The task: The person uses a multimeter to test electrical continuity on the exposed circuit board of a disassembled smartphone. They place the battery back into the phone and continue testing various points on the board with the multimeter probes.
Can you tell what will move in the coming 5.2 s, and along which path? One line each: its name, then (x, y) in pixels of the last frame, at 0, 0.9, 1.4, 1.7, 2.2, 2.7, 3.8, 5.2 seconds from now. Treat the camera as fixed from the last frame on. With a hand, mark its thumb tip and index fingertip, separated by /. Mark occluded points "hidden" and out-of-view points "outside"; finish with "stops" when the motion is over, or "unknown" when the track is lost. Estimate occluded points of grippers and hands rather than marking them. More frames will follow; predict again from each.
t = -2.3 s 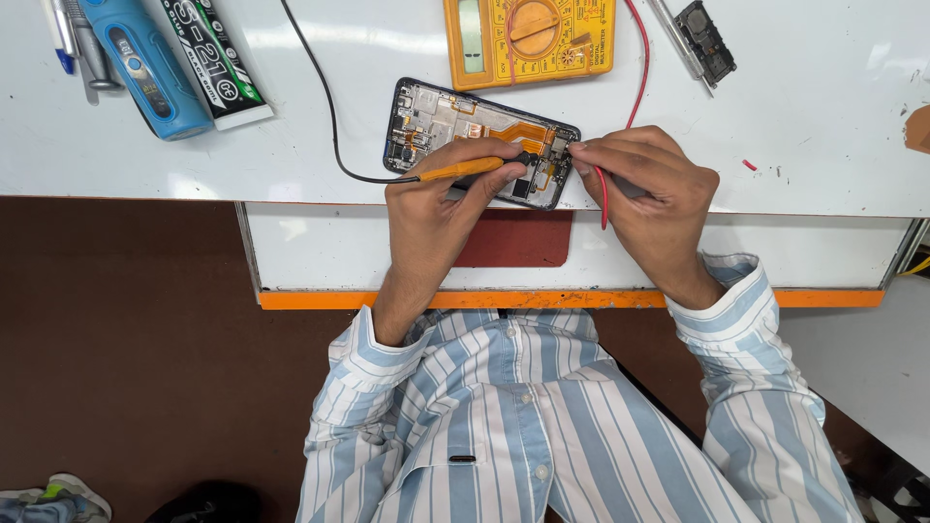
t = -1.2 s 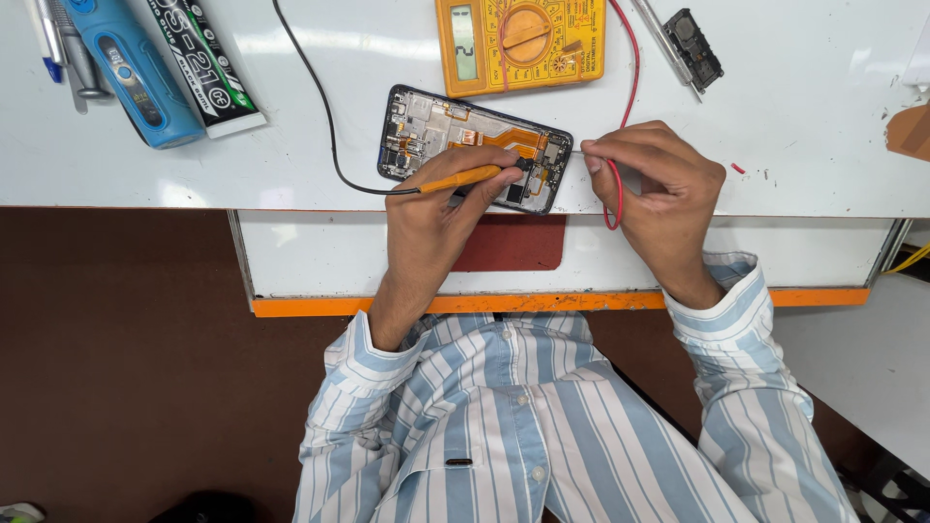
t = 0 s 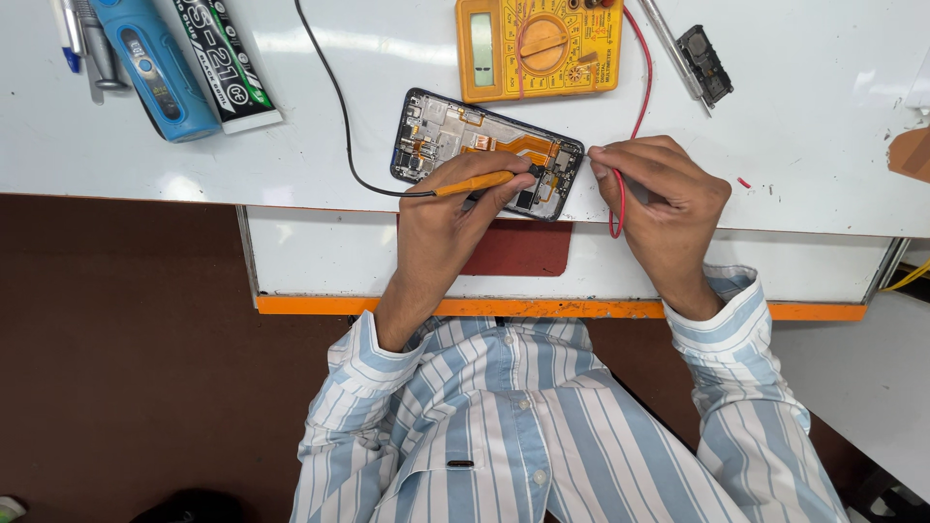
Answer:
orange multimeter probe with black lead: (482, 182) (482, 202) (477, 200) (480, 200) (479, 199) (482, 199) (497, 199) (507, 208)
multimeter probe with red lead: (625, 176) (613, 197) (607, 194) (610, 194) (608, 205) (603, 214) (630, 211) (634, 222)
left hand: (523, 189)/(522, 167) (519, 211)/(517, 190) (513, 207)/(512, 187) (516, 207)/(515, 186) (518, 207)/(513, 185) (521, 205)/(519, 182) (537, 207)/(535, 183) (545, 215)/(544, 192)
right hand: (597, 172)/(599, 151) (585, 191)/(589, 173) (578, 188)/(582, 171) (581, 186)/(585, 169) (580, 196)/(581, 185) (571, 204)/(571, 188) (604, 201)/(604, 189) (605, 213)/(604, 202)

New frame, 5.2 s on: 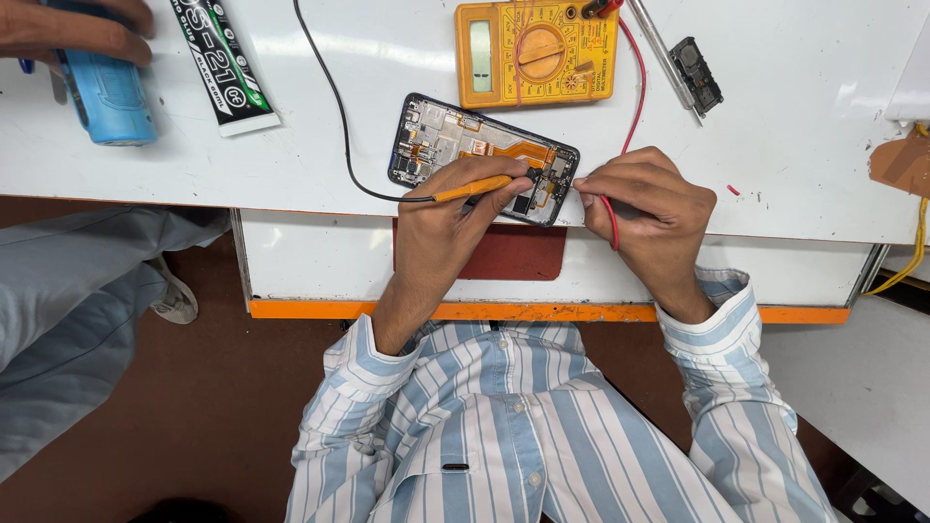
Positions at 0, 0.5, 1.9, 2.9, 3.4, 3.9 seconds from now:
orange multimeter probe with black lead: (482, 186) (481, 188) (478, 176) (489, 176) (494, 169) (498, 169)
left hand: (521, 194)/(520, 170) (520, 197)/(518, 172) (523, 185)/(516, 165) (533, 181)/(526, 159) (537, 171)/(531, 148) (541, 173)/(534, 149)

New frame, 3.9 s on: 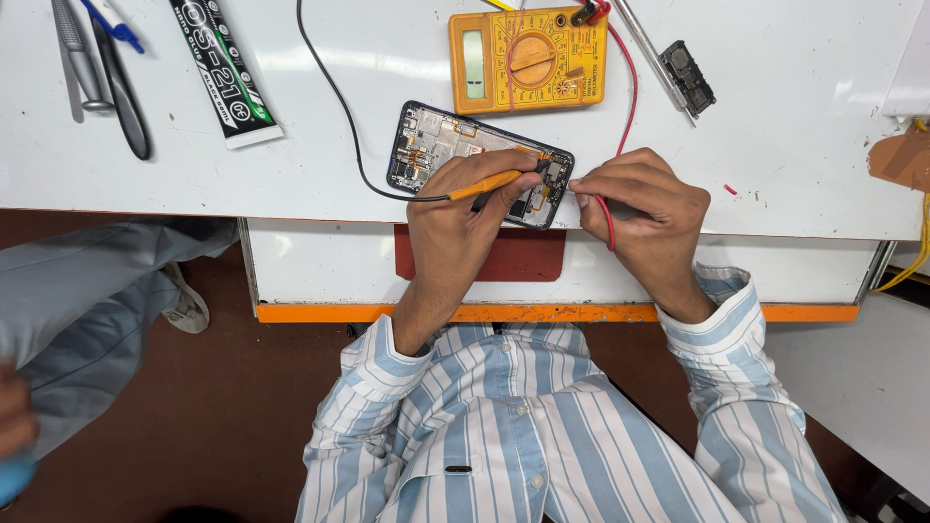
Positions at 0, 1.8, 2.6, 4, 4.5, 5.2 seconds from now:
orange multimeter probe with black lead: (493, 182) (495, 178) (481, 165) stops
multimeter probe with red lead: (607, 203) hidden (625, 169) (621, 168) (622, 169) (615, 176)
left hand: (534, 185)/(527, 163) (537, 179)/(534, 155) (523, 175)/(520, 158) (526, 169)/(522, 139) (528, 172)/(525, 144) (521, 178)/(519, 148)

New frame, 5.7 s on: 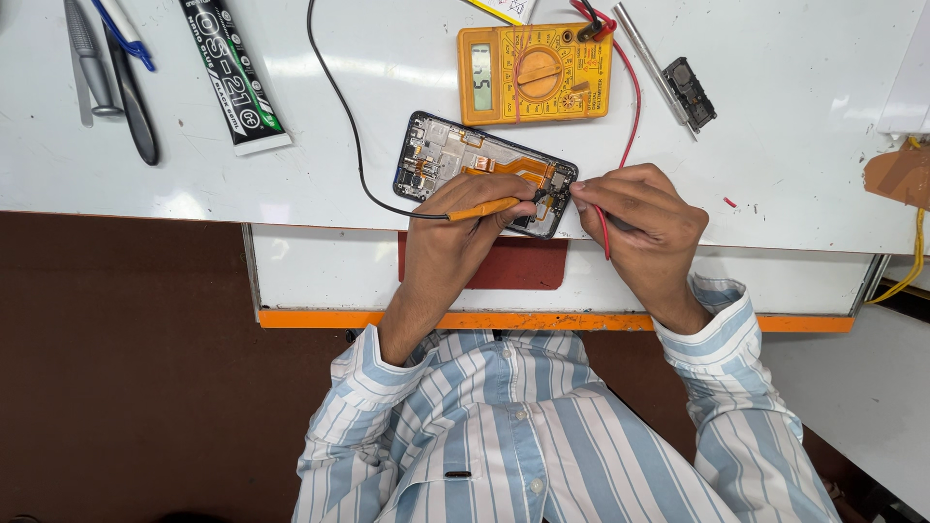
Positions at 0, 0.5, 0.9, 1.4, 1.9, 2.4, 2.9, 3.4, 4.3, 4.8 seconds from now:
disassembled smartphone: (485, 174) (485, 174) (485, 174) (433, 145) (405, 175) (402, 198) stops
orange multimeter probe with black lead: (491, 208) (488, 206) (477, 204) (397, 126) (338, 192) (393, 256) (423, 295) (454, 339) (475, 272) (487, 276)
multimeter probe with red lead: (610, 215) (607, 213) (606, 215) (553, 226) (499, 274) (505, 271) stops
left hand: (529, 217)/(528, 193) (525, 216)/(524, 190) (518, 215)/(514, 194) (445, 125)/(443, 122) (380, 209)/(383, 189) (431, 265)/(426, 250) (446, 289)/(441, 269) (450, 292)/(455, 288) (432, 257)/(437, 237) (435, 259)/(431, 254)
right hand: (577, 205)/(578, 185) (574, 203)/(574, 184) (572, 208)/(574, 190) (525, 220)/(521, 203) (475, 271)/(465, 261) (484, 265)/(478, 254) stops

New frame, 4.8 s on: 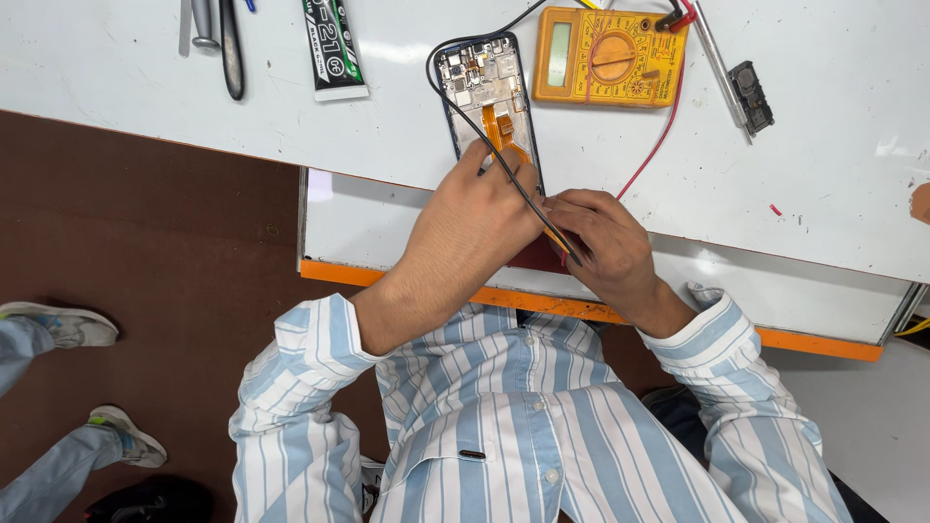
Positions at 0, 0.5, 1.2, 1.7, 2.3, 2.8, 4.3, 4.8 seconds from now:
orange multimeter probe with black lead: (552, 232) (556, 226) (559, 226) (541, 206) (467, 121) (416, 137) (458, 177) (475, 168)
left hand: (500, 209)/(497, 203) (502, 202)/(493, 200) (502, 204)/(499, 197) (488, 195)/(495, 183) (466, 147)/(456, 131) (414, 127)/(434, 160) (471, 186)/(475, 173) (492, 178)/(491, 171)

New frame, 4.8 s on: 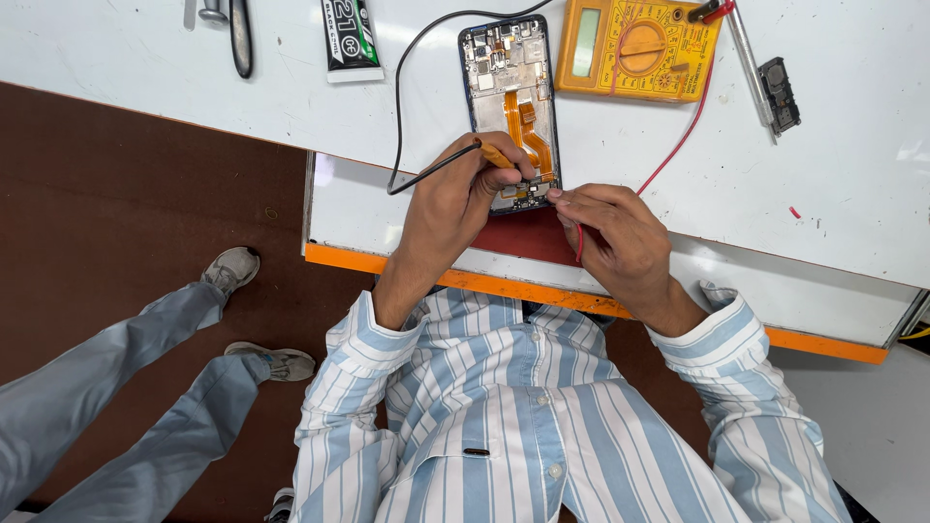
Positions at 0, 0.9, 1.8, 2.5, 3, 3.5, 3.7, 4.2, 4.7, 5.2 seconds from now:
multimeter probe with red lead: (586, 225) (581, 225) (583, 227) (611, 218) (609, 220) stops
right hand: (558, 216)/(562, 201) (557, 216)/(552, 199) (561, 219)/(553, 200) (581, 204)/(585, 190) (578, 206)/(580, 193) (573, 208)/(573, 193) (576, 203)/(582, 185) (578, 200)/(592, 189) (575, 204)/(584, 193) (574, 205)/(583, 193)

